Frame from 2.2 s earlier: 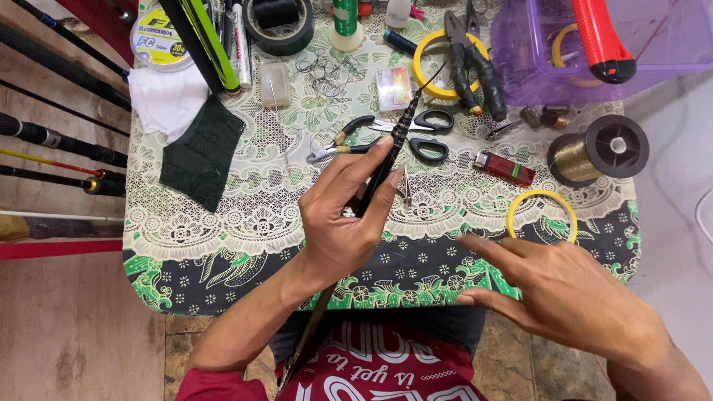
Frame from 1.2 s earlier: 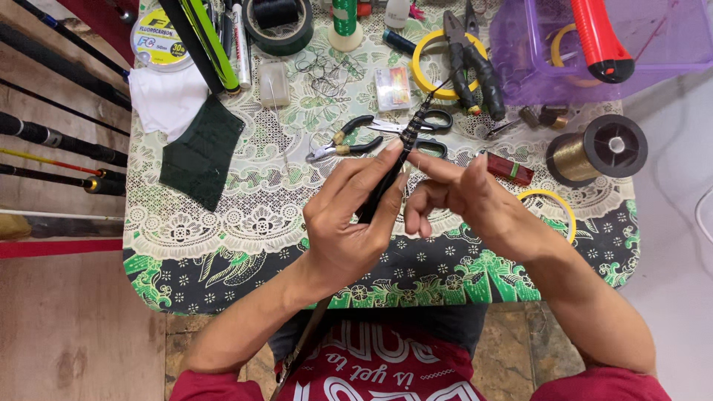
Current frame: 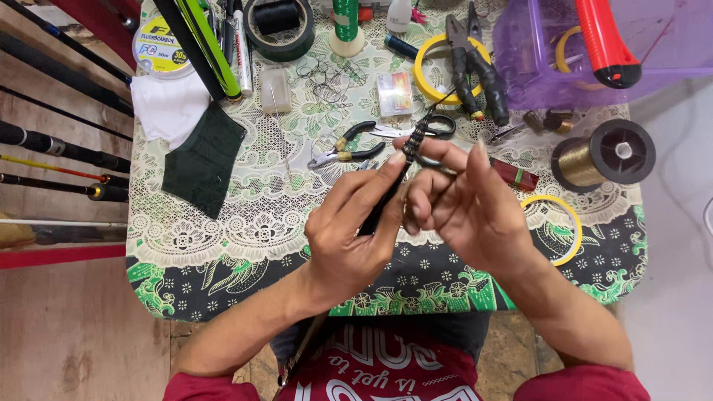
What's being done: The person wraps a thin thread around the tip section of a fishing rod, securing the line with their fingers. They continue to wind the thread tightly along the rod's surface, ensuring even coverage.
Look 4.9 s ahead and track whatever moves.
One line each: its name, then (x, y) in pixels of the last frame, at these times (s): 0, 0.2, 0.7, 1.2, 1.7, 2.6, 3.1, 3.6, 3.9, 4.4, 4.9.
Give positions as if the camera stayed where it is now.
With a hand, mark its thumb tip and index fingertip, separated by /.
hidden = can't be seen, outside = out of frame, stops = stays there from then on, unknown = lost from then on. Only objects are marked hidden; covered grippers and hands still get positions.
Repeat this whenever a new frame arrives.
black telescopic fishing rod: (375, 215) (375, 212) (371, 205) (373, 208) (376, 215) (379, 210) (387, 198) (392, 194) (390, 199) stops
left hand: (401, 188)/(395, 160) (398, 189)/(392, 161) (394, 190)/(386, 164) (397, 190)/(391, 167) (401, 190)/(396, 171) (405, 204)/(396, 174) (401, 207)/(396, 168) (399, 204)/(396, 164) (409, 209)/(389, 196) (392, 200)/(401, 193) (405, 207)/(400, 198)
right hand: (480, 149)/(419, 154) (451, 165)/(420, 156) (443, 151)/(424, 148) (433, 162)/(431, 161) (441, 167)/(441, 164) (447, 188)/(452, 138) (452, 185)/(455, 125) (452, 183)/(455, 124) (451, 184)/(454, 126) (453, 185)/(456, 127) (448, 185)/(450, 130)

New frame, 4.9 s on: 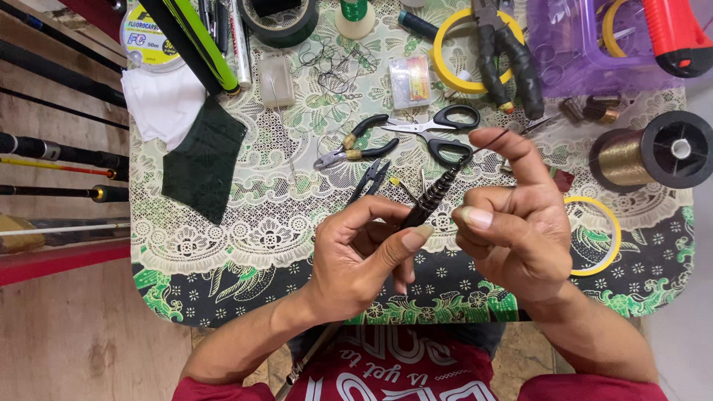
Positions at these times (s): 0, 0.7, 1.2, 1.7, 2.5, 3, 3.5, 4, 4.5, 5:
black telescopic fishing rod: (403, 227) (398, 234) (395, 234) (391, 228) (402, 233) (394, 240) (385, 252) (358, 239) (354, 243) (378, 259)
left hand: (420, 238)/(414, 223) (409, 234)/(421, 218) (403, 227)/(419, 219) (421, 234)/(396, 213) (424, 243)/(412, 221) (410, 234)/(423, 224) (407, 219)/(427, 248) (369, 188)/(396, 219) (365, 185)/(394, 218) (404, 219)/(418, 256)
right hand: (472, 212)/(476, 141) (474, 209)/(478, 139) (473, 210)/(477, 136) (473, 219)/(476, 141) (472, 217)/(476, 143) (465, 217)/(467, 144) (448, 223)/(446, 153) (418, 257)/(403, 237) (410, 275)/(414, 245) (493, 219)/(501, 160)

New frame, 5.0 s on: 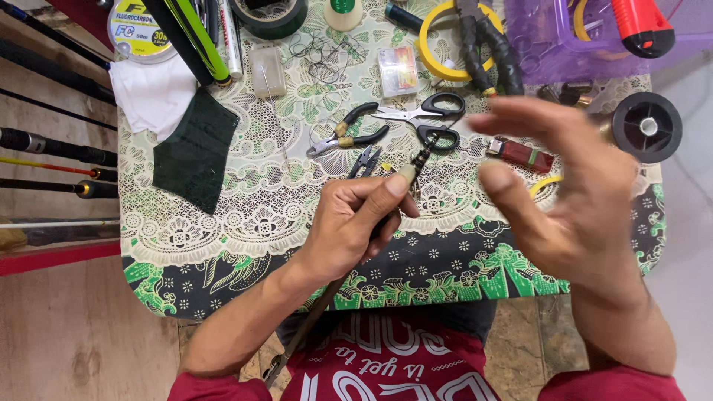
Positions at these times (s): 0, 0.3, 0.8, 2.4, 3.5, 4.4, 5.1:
black telescopic fishing rod: (379, 223) (382, 230) (386, 233) (364, 215) (353, 206) stops
thin wrapping thread: hidden (474, 182) (463, 160) (682, 189) (638, 183) hidden (424, 177)
left hand: (403, 181)/(415, 221) (410, 187)/(416, 228) (418, 191)/(423, 233) (379, 166)/(399, 206) (366, 157)/(389, 198) (376, 163)/(397, 201) (377, 163)/(395, 202)
right hand: (486, 170)/(491, 120) (482, 186)/(482, 193) (473, 174)/(482, 182) (706, 196)/(692, 181) (659, 172)/(656, 181) (448, 178)/(446, 135) (442, 177)/(434, 179)

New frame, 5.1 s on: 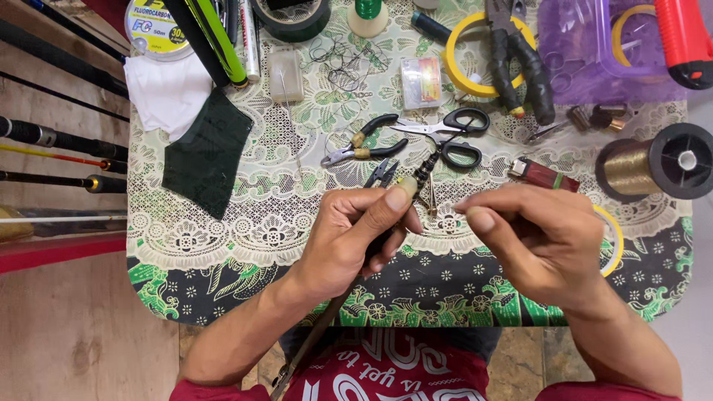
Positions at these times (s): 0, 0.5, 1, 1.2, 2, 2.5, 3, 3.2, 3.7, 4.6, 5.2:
black telescopic fishing rod: (377, 241) (379, 241) (378, 241) (378, 241) (379, 239) (391, 232) (393, 230) (396, 228) (403, 225) (407, 234) (412, 241)
thin wrapping thread: (451, 207) (464, 230) (463, 217) (461, 230) (461, 215) (474, 212) (482, 206) (489, 206) (494, 220) (489, 221) (493, 214)
left hand: (404, 193)/(419, 234) (407, 197)/(421, 233) (408, 197)/(424, 237) (408, 197)/(423, 233) (398, 189)/(431, 237) (432, 230)/(396, 215) (425, 225)/(405, 215) (423, 222)/(404, 226) (435, 238)/(420, 201) (431, 227)/(424, 222) (428, 222)/(437, 230)
right hand: (472, 211)/(462, 210) (474, 242)/(476, 233) (475, 227)/(477, 223) (477, 244)/(476, 235) (475, 220)/(478, 218) (487, 217)/(492, 208) (502, 212)/(502, 202) (505, 212)/(510, 201) (510, 227)/(513, 215) (501, 231)/(508, 225) (503, 222)/(511, 211)

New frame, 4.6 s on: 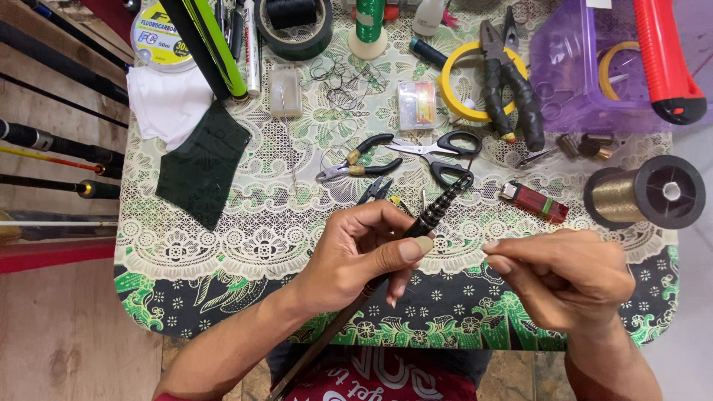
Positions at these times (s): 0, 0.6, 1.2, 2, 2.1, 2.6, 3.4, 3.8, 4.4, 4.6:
black telescopic fishing rod: (396, 256) (400, 263) (405, 264) (405, 268) (410, 263) (410, 262) (404, 263) stops
thin wrapping thread: (477, 245) (481, 239) (477, 241) (473, 243) (472, 244) (482, 261) (476, 249) stops
left hand: (419, 250)/(412, 245) (416, 245)/(425, 253) (427, 255)/(429, 258) (426, 252)/(443, 268) (437, 274)/(430, 241) (439, 272)/(421, 245) (427, 261)/(414, 256) (425, 258)/(419, 258) (427, 262)/(419, 233) (427, 259)/(413, 241)

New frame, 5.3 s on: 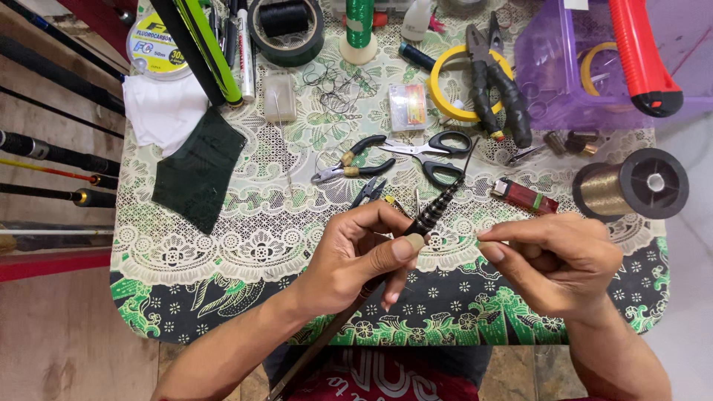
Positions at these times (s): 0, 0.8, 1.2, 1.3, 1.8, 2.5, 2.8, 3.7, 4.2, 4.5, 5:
black telescopic fishing rod: (396, 256) (399, 255) (401, 258) (401, 258) (405, 251) (406, 250) (406, 256) stops
thin wrapping thread: (471, 235) (475, 235) (473, 235) (473, 235) (476, 235) (474, 237) (472, 237) (476, 244) (473, 253) (475, 245) (474, 246)
left hand: (412, 246)/(406, 242) (419, 250)/(408, 239) (416, 242)/(424, 250) (417, 239)/(440, 249) (424, 251)/(409, 245) (427, 260)/(416, 236) (423, 251)/(416, 246) (428, 257)/(417, 246) (427, 256)/(416, 244) (425, 253)/(420, 251) (437, 275)/(424, 237)
right hand: (484, 243)/(485, 228) (488, 242)/(491, 230) (485, 243)/(487, 229) (486, 242)/(486, 229) (485, 243)/(490, 229) (483, 245)/(490, 231) (481, 247)/(488, 230) (488, 253)/(492, 239) (485, 262)/(489, 254) (488, 251)/(493, 241) (483, 251)/(488, 237)

